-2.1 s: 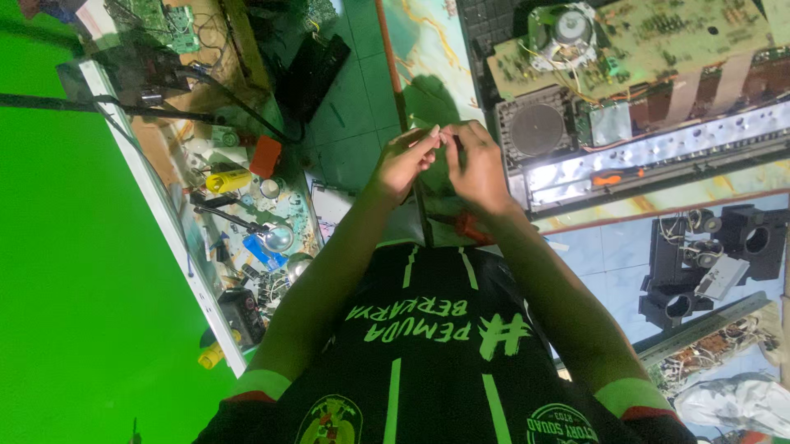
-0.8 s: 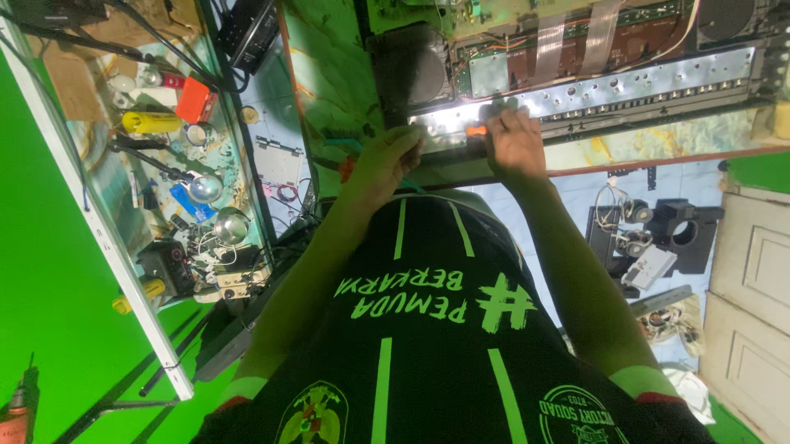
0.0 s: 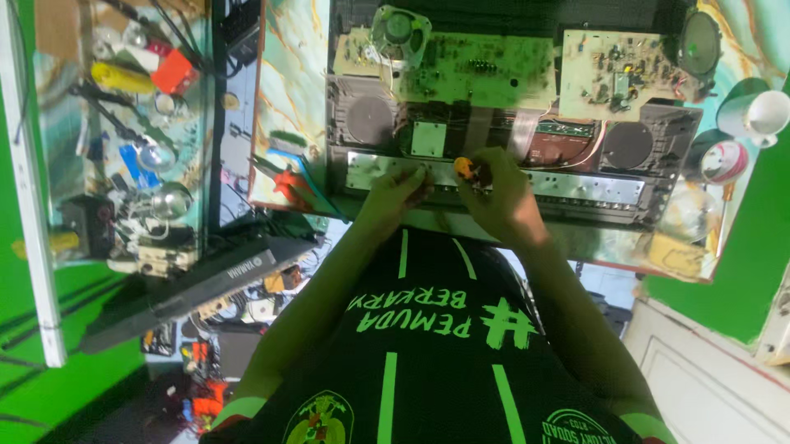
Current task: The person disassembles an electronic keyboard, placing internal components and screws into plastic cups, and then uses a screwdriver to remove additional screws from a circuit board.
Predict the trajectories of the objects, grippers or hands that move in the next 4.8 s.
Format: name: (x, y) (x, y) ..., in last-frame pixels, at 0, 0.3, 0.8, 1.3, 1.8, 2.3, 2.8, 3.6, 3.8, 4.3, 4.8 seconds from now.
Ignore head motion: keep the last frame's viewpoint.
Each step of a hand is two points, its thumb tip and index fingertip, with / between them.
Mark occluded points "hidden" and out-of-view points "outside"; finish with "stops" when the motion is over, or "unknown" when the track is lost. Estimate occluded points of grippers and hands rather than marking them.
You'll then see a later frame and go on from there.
orange and black screwdriver: (467, 170) (522, 162) (647, 213) (631, 217) (643, 210) (644, 214) (641, 212) (611, 192) (614, 189) (608, 188) (552, 173)
small metal screw: hidden hidden hidden hidden (458, 178) (461, 182) (472, 195) (464, 202) (465, 201) hidden hidden
left hand: (419, 173)/(427, 173) (433, 178)/(439, 174) (442, 176)/(451, 167) (439, 186)/(449, 175) (446, 183)/(454, 170) (448, 187)/(454, 174) (459, 200)/(465, 190) (465, 208)/(468, 190) (469, 207)/(472, 188) (443, 187)/(435, 156) (444, 182)/(436, 142)
right hand: (462, 181)/(472, 162) (496, 189)/(504, 190) (522, 194)/(524, 186) (506, 198)/(509, 192) (513, 193)/(518, 185) (514, 196)/(519, 190) (506, 200)/(503, 197) (495, 199)/(491, 197) (496, 198)/(493, 196) (496, 173)/(496, 169) (469, 142)/(471, 139)

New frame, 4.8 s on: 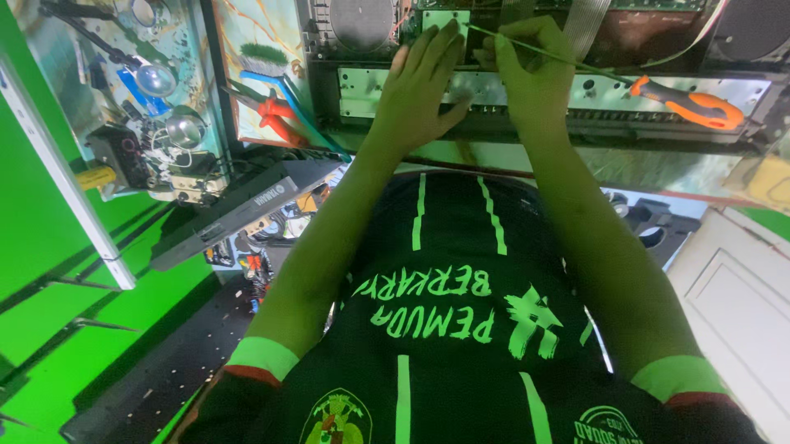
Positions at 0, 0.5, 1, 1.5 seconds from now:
orange and black screwdriver: (626, 83) (601, 82) (578, 74) (578, 71)
right hand: (501, 39)/(505, 35) (491, 47)/(494, 41) (480, 35)/(489, 48) (483, 43)/(491, 54)

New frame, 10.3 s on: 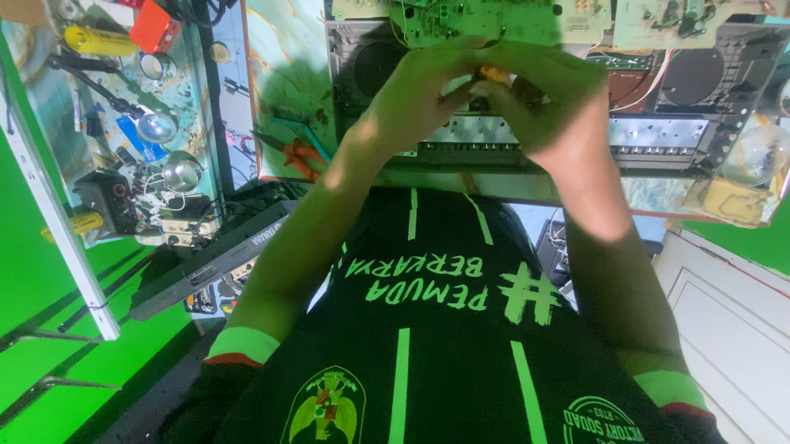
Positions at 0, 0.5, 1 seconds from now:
right hand: (482, 81)/(486, 49) (480, 79)/(493, 59) (485, 74)/(513, 54)

